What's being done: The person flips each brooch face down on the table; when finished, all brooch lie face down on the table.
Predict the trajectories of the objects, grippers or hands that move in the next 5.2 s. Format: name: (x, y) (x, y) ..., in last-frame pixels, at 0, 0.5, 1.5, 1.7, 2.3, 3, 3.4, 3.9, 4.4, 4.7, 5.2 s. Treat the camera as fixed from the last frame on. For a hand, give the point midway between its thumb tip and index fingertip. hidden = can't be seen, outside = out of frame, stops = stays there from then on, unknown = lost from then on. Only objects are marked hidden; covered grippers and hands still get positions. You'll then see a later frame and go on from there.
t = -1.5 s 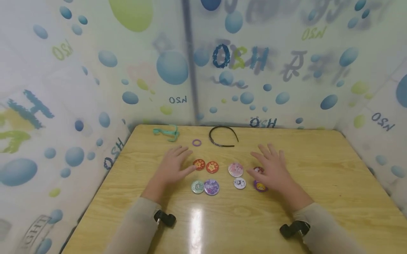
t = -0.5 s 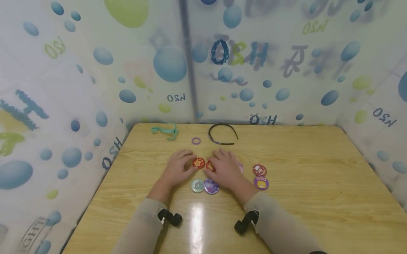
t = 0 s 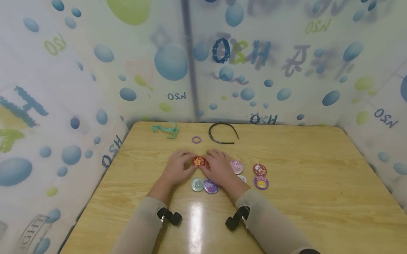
left hand: (194, 161) (192, 162) (192, 163) (191, 162) (190, 161) (190, 161) (190, 163) (193, 166) (193, 167) (193, 167) (206, 165)
right hand: (197, 161) (197, 162) (198, 162) (198, 161) (198, 161) (198, 161) (197, 163) (197, 166) (196, 164) (196, 165) (211, 163)

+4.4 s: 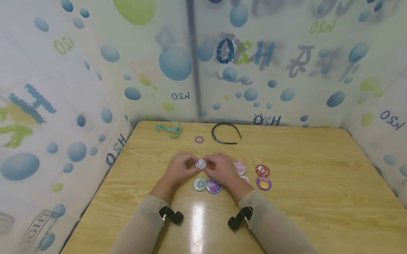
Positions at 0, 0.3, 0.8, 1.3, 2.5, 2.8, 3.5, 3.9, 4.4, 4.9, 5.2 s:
left hand: (195, 166) (196, 166) (208, 165) stops
right hand: (198, 164) (199, 164) (213, 163) stops

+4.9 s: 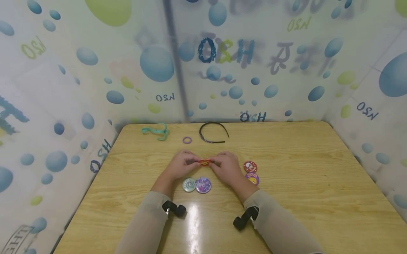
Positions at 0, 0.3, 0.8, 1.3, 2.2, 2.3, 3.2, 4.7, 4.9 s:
left hand: (197, 164) (197, 164) (198, 164) (198, 165) (199, 167) (198, 167) (198, 165) (222, 164) (222, 163)
right hand: (204, 162) (204, 162) (204, 163) (201, 165) (201, 168) (202, 168) (206, 163) (229, 165) (229, 165)

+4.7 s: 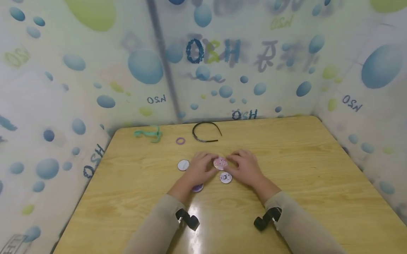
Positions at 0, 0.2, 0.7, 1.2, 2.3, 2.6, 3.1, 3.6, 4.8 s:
pink brooch: (220, 164) (220, 164) (220, 163) (220, 163) (216, 174) (216, 174) (220, 170) (221, 165) (221, 163)
right hand: (222, 163) (221, 163) (222, 163) (221, 163) (223, 165) (218, 168) (215, 171) (219, 162) (220, 161)

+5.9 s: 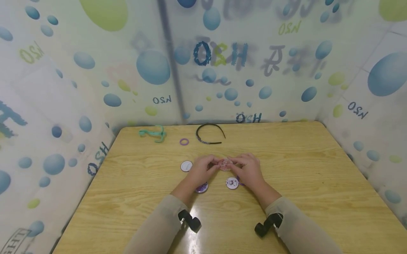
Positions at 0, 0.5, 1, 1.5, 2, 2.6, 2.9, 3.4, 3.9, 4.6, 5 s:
left hand: (217, 165) (217, 165) (217, 166) (218, 165) (219, 167) (219, 169) (220, 166) (229, 163) (236, 163) stops
right hand: (224, 162) (224, 162) (224, 164) (224, 165) (222, 168) (222, 166) (225, 161) (241, 159) (241, 163) stops

